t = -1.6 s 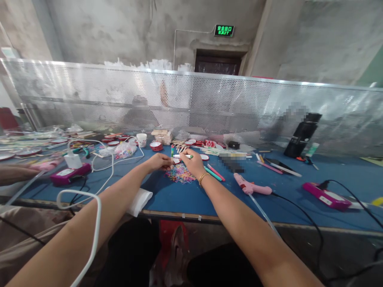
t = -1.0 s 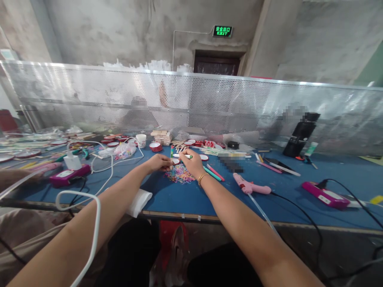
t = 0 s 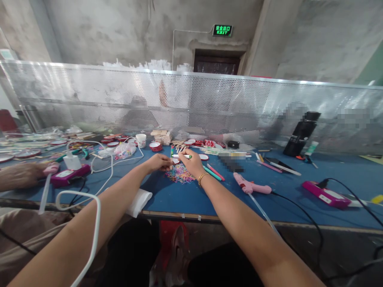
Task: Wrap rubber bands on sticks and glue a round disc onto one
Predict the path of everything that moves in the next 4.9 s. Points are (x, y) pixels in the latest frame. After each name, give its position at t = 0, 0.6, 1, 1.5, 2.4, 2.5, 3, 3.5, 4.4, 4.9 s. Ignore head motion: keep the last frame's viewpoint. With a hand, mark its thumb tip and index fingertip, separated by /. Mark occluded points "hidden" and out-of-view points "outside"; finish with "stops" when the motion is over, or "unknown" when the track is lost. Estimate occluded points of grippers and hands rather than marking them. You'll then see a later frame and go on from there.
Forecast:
white marker with green end: (187, 156) (186, 156) (188, 155) (186, 156) (191, 152) (190, 153) (179, 150) (175, 145) (178, 150) (177, 149)
wooden craft stick with colored stripes: (172, 153) (172, 153) (172, 153) (172, 153) (171, 152) (171, 152) (173, 148) stops
left hand: (176, 163)/(172, 167) (176, 163)/(173, 167) (176, 163)/(173, 166) (176, 162)/(172, 167) (177, 159)/(175, 163) (178, 159)/(176, 162) (179, 157)/(179, 157) unknown
right hand: (181, 154)/(179, 159) (181, 154)/(180, 159) (182, 154)/(181, 158) (181, 154)/(180, 158) (187, 151)/(186, 151) (187, 151)/(186, 151) (179, 154)/(179, 150) (168, 158)/(174, 146) (224, 161)/(236, 162) (223, 161)/(236, 159)

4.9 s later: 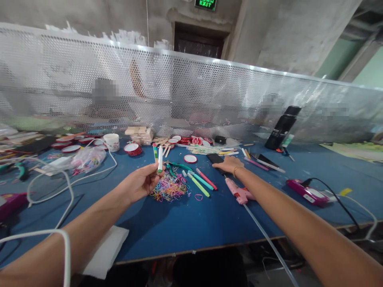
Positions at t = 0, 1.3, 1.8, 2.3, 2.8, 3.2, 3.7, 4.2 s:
right hand: (212, 165)/(225, 159) (218, 162)/(227, 165) (213, 165)/(223, 161) (215, 156)/(223, 160) (225, 152)/(225, 160) (229, 161)/(229, 160) (221, 166)/(222, 155) (225, 150)/(229, 148)

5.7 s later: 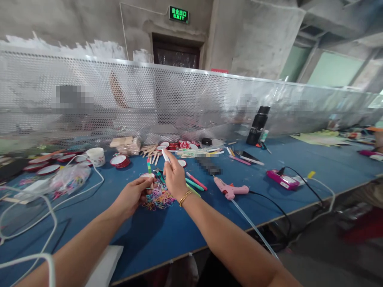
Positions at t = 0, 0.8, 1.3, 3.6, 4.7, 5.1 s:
white marker with green end: hidden (162, 170) (155, 172) (155, 169) (175, 161) (163, 172)
wooden craft stick with colored stripes: (150, 169) (146, 170) (142, 166) (149, 167) (146, 166) (147, 171)

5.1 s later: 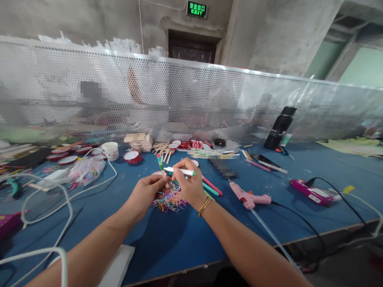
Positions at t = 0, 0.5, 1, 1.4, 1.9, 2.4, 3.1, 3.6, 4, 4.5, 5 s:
white marker with green end: (181, 171) (195, 160) (197, 159) (185, 164) (200, 187) (195, 186) (191, 182) (195, 185) stops
wooden craft stick with colored stripes: (162, 168) (158, 165) (162, 166) (146, 160) (159, 164) (160, 165) (152, 161) (153, 165) (160, 168) (158, 160) (152, 160)
left hand: (172, 178)/(172, 182) (168, 174)/(168, 176) (171, 178)/(171, 178) (158, 169)/(158, 169) (167, 173)/(167, 174) (166, 174)/(167, 175) (161, 170)/(162, 170) (163, 174)/(162, 173) (169, 172)/(169, 175) (163, 159)/(165, 160) (159, 161)/(161, 161)
right hand: (177, 169)/(176, 171) (189, 157)/(186, 158) (200, 162)/(196, 161) (192, 165)/(188, 163) (207, 188)/(207, 191) (201, 189)/(202, 190) (195, 178)/(197, 178) (191, 150)/(189, 154) (196, 152)/(194, 155) (188, 159)/(189, 165) outside/(112, 268)

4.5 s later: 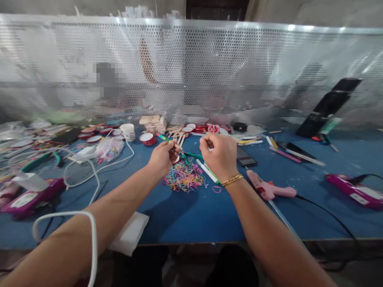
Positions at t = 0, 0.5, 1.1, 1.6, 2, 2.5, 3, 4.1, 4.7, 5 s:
wooden craft stick with colored stripes: (169, 141) (163, 141) (162, 146) (174, 147) (176, 151) (180, 154) (182, 156) (183, 160) (181, 165) (176, 159)
pink hot glue gun: (264, 188) (264, 188) (264, 188) (264, 188) (264, 188) (264, 188) (258, 183) (210, 172) (214, 175) (208, 185)
left hand: (174, 141)/(176, 141) (170, 142)/(171, 142) (169, 148)/(170, 149) (180, 153)/(181, 156) (183, 157)/(183, 164) (185, 159)/(185, 167) (186, 162)/(186, 169) (189, 166)/(191, 171) (180, 155)/(182, 156) (175, 152)/(177, 153)
right hand: (200, 142)/(201, 148) (119, 244)/(129, 230) (112, 236)/(131, 225) (201, 210)/(192, 203) (203, 194)/(197, 193) (284, 190)/(273, 181) (287, 191)/(271, 184) (194, 179)/(198, 176) (197, 183)/(202, 176) (203, 197)/(200, 185)

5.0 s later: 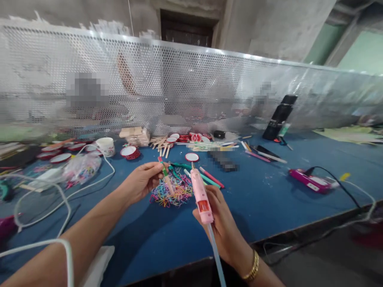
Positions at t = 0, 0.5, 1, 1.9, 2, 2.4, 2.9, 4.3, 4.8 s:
pink hot glue gun: (201, 197) (183, 222) (188, 214) (188, 212) (188, 212) (188, 212) (187, 214) (187, 216) (185, 220)
right hand: (197, 210)/(194, 198) (186, 243)/(183, 214) (188, 233)/(183, 226) (190, 231)/(183, 222) (190, 231)/(183, 222) (190, 231)/(184, 220) (188, 234)/(184, 216) (190, 237)/(185, 222) (188, 240)/(185, 235)

